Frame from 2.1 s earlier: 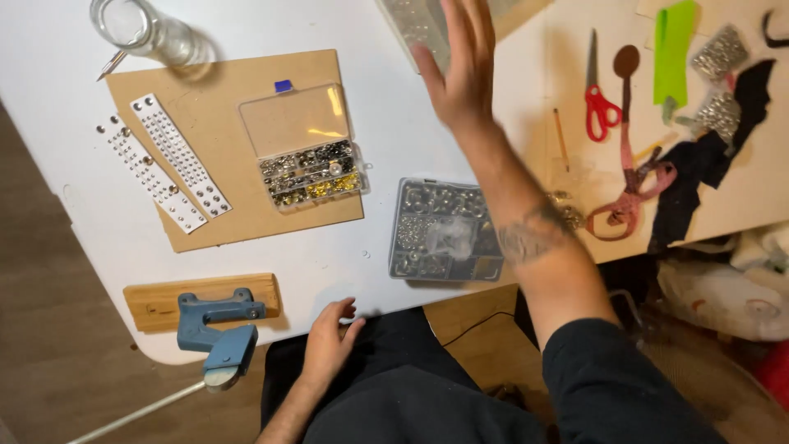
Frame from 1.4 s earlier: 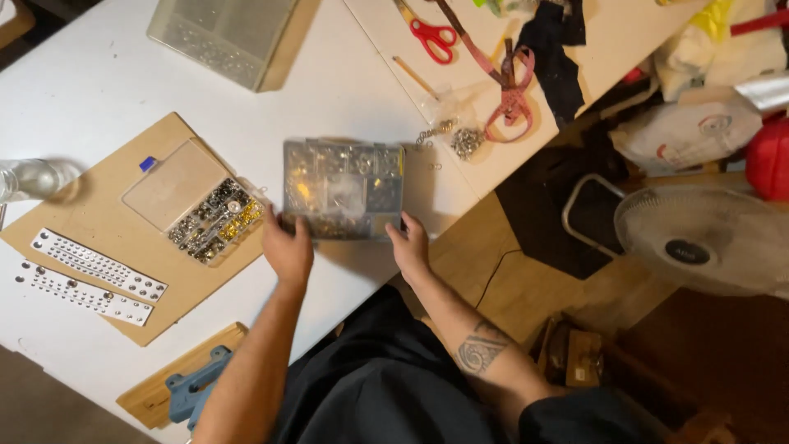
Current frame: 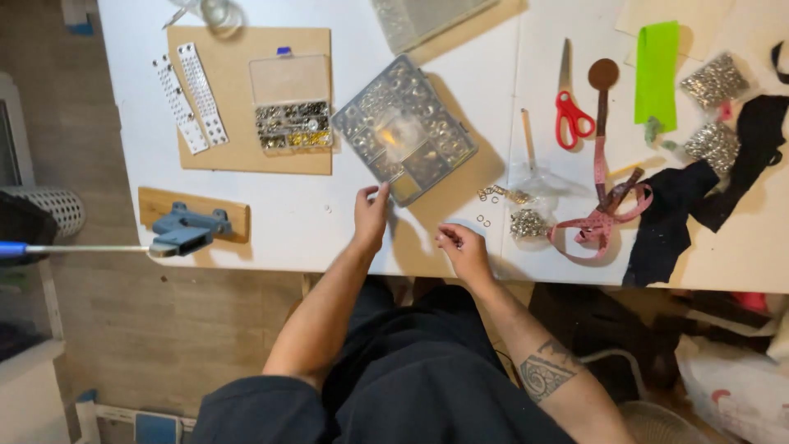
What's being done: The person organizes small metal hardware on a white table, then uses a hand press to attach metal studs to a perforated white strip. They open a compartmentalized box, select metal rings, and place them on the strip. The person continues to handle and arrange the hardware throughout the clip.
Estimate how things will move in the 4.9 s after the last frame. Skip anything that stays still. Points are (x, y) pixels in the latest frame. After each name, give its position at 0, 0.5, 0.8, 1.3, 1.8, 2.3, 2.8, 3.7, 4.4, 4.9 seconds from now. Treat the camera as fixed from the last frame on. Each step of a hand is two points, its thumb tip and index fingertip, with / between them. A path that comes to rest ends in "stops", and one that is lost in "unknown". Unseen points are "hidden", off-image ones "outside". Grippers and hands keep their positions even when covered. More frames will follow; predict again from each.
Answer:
small clear plastic bag of eyelets: (533, 210) (533, 210) (533, 210) (533, 210) (533, 210) (533, 210) (533, 210) (533, 210) (533, 210) (548, 196)
bunch of small metal rings: (496, 192) (496, 192) (496, 192) (496, 192) (496, 192) (496, 192) (496, 192) (511, 199) stops
left hand: (384, 183)/(376, 189) (394, 193)/(390, 203) (357, 146)/(351, 154) (353, 131)/(340, 147) (424, 166)/(428, 164) (427, 142)/(396, 107) (457, 193)/(461, 169) (498, 199)/(500, 194) (499, 202)/(511, 196) (501, 198)/(508, 193)
right hand: (441, 236)/(440, 227) (401, 219)/(412, 195) (383, 209)/(384, 179) (383, 190)/(384, 162) (468, 150)/(465, 129) (400, 224)/(396, 213) (524, 230)/(537, 223) (506, 210)/(518, 201) (509, 209)/(517, 208) (532, 211)/(531, 207)

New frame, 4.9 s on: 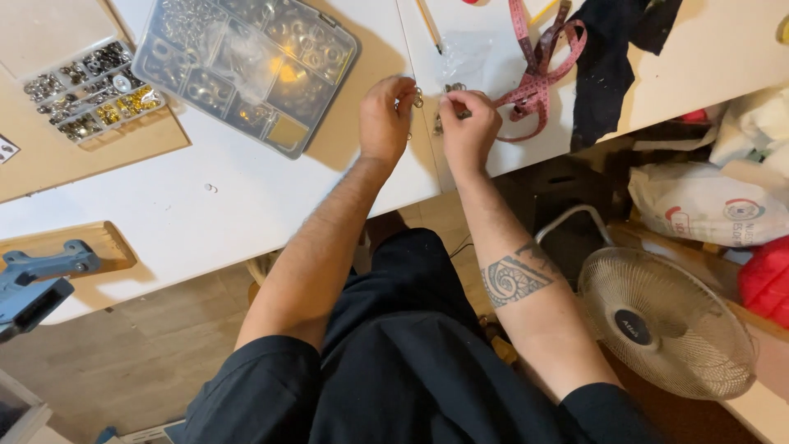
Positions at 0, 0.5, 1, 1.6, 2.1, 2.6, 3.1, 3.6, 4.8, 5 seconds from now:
small clear plastic bag of eyelets: (461, 74) (428, 108) (319, 157) (281, 168) (282, 149) (281, 151) (284, 139) (283, 143) (275, 148) (272, 148)
bunch of small metal rings: (415, 97) (405, 102) (394, 106) (394, 106) (388, 108) (394, 108) (306, 171) (305, 171) hidden hidden
left hand: (407, 96)/(413, 88) (407, 123)/(404, 110) (298, 181)/(299, 179) (260, 184)/(262, 192) (277, 178)/(276, 184) (276, 180)/(275, 183) (298, 170)/(298, 172) (289, 176)/(292, 177) (279, 182)/(279, 183) (281, 181)/(280, 180)
right hand: (447, 101)/(445, 98) (426, 133)/(427, 130) (303, 181)/(304, 175) (390, 138)/(402, 120) (385, 113)/(390, 102) (402, 102)/(398, 100) (310, 173)/(310, 169) (302, 170)/(301, 162) (393, 116)/(396, 113) (327, 157)/(322, 153)

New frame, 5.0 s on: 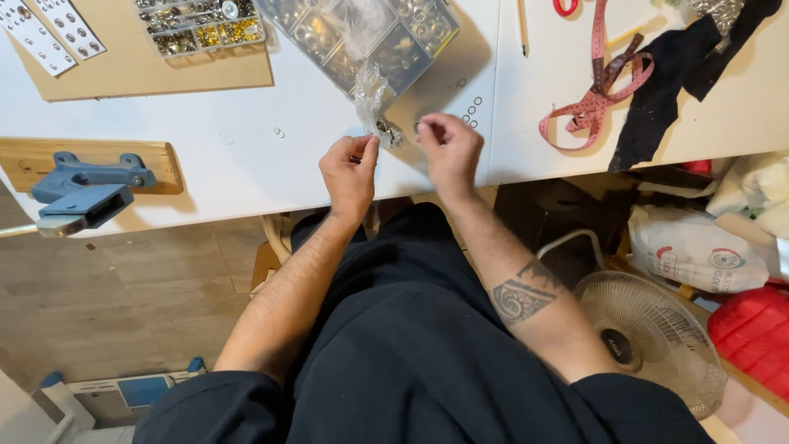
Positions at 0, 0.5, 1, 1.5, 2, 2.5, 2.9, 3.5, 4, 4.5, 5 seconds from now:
small clear plastic bag of eyelets: (374, 107) (378, 106) (368, 102) (348, 117) (349, 126) (351, 129) (349, 132) (350, 135) (355, 135) (356, 141) (363, 136)
left hand: (374, 139)/(372, 138) (372, 138)/(372, 139) (363, 139)/(364, 139) (343, 145)/(342, 146) (338, 152)/(337, 151) (338, 153)/(336, 154) (338, 157)/(336, 156) (335, 158)/(333, 158) (342, 160)/(339, 158) (349, 160)/(349, 157) (351, 162)/(349, 163)
right hand: (422, 126)/(421, 121) (385, 133)/(383, 132) (377, 139)/(374, 129) (426, 108)/(436, 89) (420, 104)/(426, 92) (420, 111)/(423, 101) (417, 109)/(420, 102) (403, 185)/(407, 168) (407, 187)/(409, 188) (355, 164)/(357, 160) (357, 159)/(361, 157)

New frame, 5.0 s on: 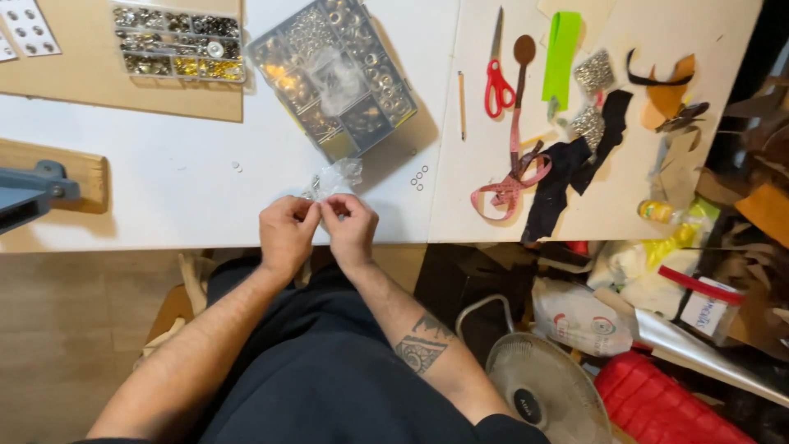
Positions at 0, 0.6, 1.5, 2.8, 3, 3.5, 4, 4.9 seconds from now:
small clear plastic bag of eyelets: (332, 183) (315, 180) (314, 172) (306, 175) (307, 173) (310, 175) (306, 179) (304, 180)
left hand: (316, 205)/(314, 206) (309, 199)/(308, 201) (312, 198)/(311, 199) (301, 197)/(300, 197) (301, 196)/(300, 196) (302, 201)/(302, 201) (297, 205)/(297, 205) (299, 207)/(298, 207)
right hand: (323, 203)/(327, 201) (371, 178)/(373, 173) (317, 203)/(322, 199) (407, 173)/(412, 165) (376, 207)/(380, 196) (363, 241)/(365, 244) (364, 239)/(368, 240) (355, 228)/(356, 229)

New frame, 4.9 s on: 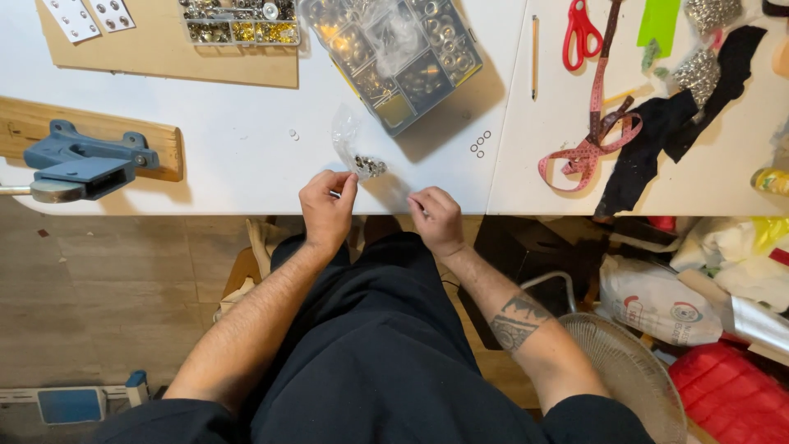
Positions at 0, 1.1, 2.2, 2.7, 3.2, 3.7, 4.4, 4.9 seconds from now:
small metal ring: (487, 134) (487, 134) (487, 134) (481, 142) (477, 149) hidden hidden (450, 156)
small metal ring: (473, 148) (473, 148) (473, 148) (473, 148) (476, 151) hidden hidden (450, 157)
right hand: (408, 197)/(409, 198) (361, 176)/(368, 173) (372, 176)/(375, 174) (473, 147)/(487, 128) (470, 152)/(477, 148) (478, 150)/(479, 149) (479, 153)/(480, 147) (443, 157)/(450, 154)

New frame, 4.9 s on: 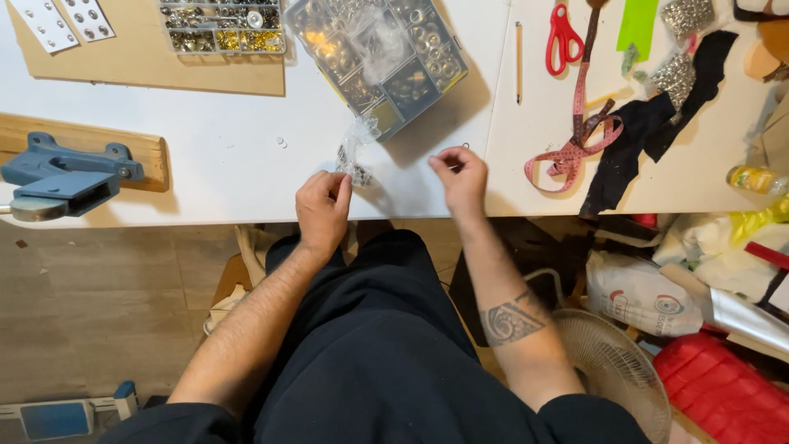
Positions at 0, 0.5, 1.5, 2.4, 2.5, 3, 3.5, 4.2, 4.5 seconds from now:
small clear plastic bag of eyelets: (356, 155) (362, 153) (374, 159) (358, 161) (360, 161) (361, 161) (360, 160) (355, 155) (354, 158)
small metal ring: (436, 160) (361, 177) hidden hidden hidden hidden hidden hidden hidden
small metal ring: (464, 148) (464, 148) (464, 148) (464, 148) (463, 154) (463, 157) (457, 161) (362, 181) hidden
small metal ring: (436, 162) (361, 179) hidden hidden hidden hidden hidden hidden hidden
right hand: (429, 161)/(436, 158) (361, 179)/(368, 178) (361, 185)/(370, 181) (461, 160)/(466, 145) (460, 159)/(462, 152) (461, 161)/(465, 157) (455, 164)/(457, 161) (369, 184)/(371, 177) (455, 168)/(465, 158)

